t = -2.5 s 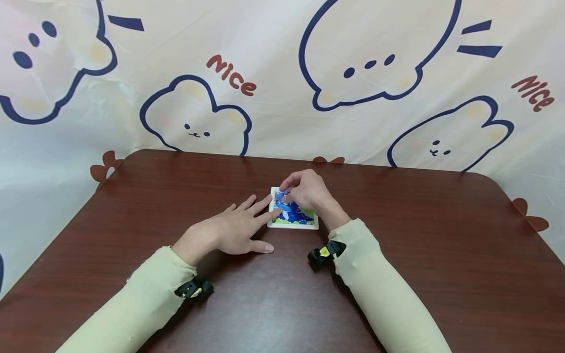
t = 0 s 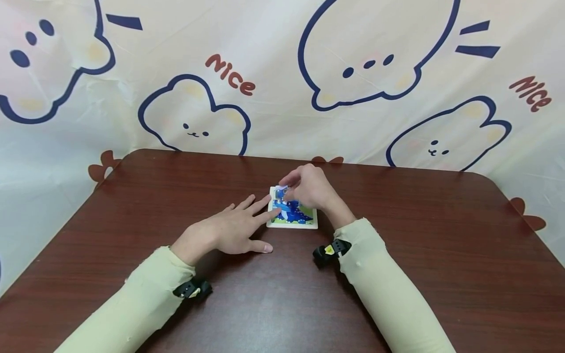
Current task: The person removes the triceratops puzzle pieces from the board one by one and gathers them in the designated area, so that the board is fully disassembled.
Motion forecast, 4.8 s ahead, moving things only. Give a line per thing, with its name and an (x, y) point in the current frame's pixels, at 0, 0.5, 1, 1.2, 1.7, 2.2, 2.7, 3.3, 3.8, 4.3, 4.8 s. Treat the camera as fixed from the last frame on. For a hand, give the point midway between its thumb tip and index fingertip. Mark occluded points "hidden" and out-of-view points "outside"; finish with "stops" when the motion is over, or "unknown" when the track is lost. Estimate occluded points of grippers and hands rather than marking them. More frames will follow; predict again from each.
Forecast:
blue and white corner puzzle piece: (281, 191) (289, 185) (303, 180) (310, 181) (324, 185) (328, 189) (329, 190) (329, 191) (329, 191) (330, 192) hidden
right hand: (276, 191) (284, 185) (299, 181) (306, 181) (321, 184) (325, 187) (327, 189) (327, 190) (325, 188) (316, 179) (297, 184)

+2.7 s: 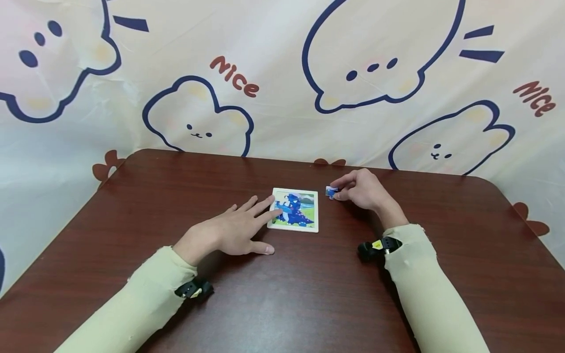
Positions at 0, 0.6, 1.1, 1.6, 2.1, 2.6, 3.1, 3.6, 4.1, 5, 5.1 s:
right hand: (329, 191) (329, 192) (327, 190) (318, 181) (299, 186) (290, 192) (291, 197) stops

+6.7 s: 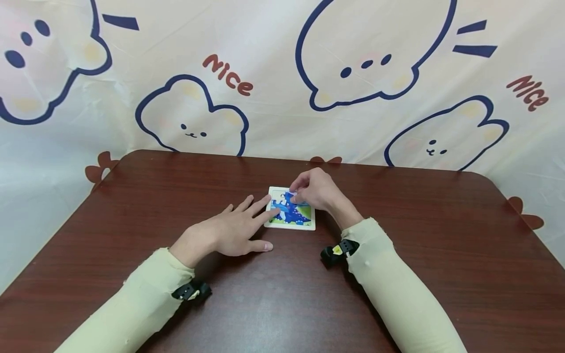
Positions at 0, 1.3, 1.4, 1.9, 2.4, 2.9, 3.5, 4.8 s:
dark blue edge puzzle piece: (290, 196) (291, 195) (291, 195) (290, 195) (291, 196) (291, 194) (292, 192) (322, 178)
right hand: (285, 195) (284, 195) (285, 196) (284, 196) (283, 196) (285, 195) (285, 192) (316, 179)

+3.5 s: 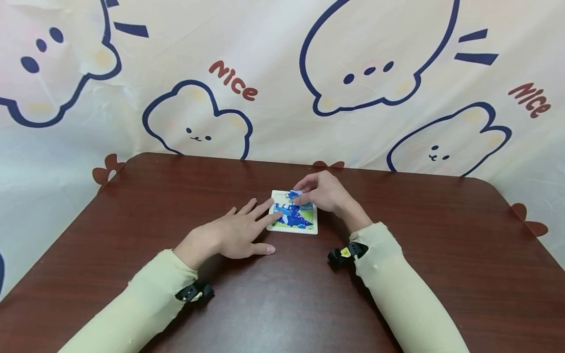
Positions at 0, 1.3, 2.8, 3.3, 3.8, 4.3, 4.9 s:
dark blue edge puzzle piece: (295, 195) (325, 182) (349, 195) stops
right hand: (288, 195) (319, 182) (345, 196) (344, 196) (342, 190) (333, 181) (312, 189)

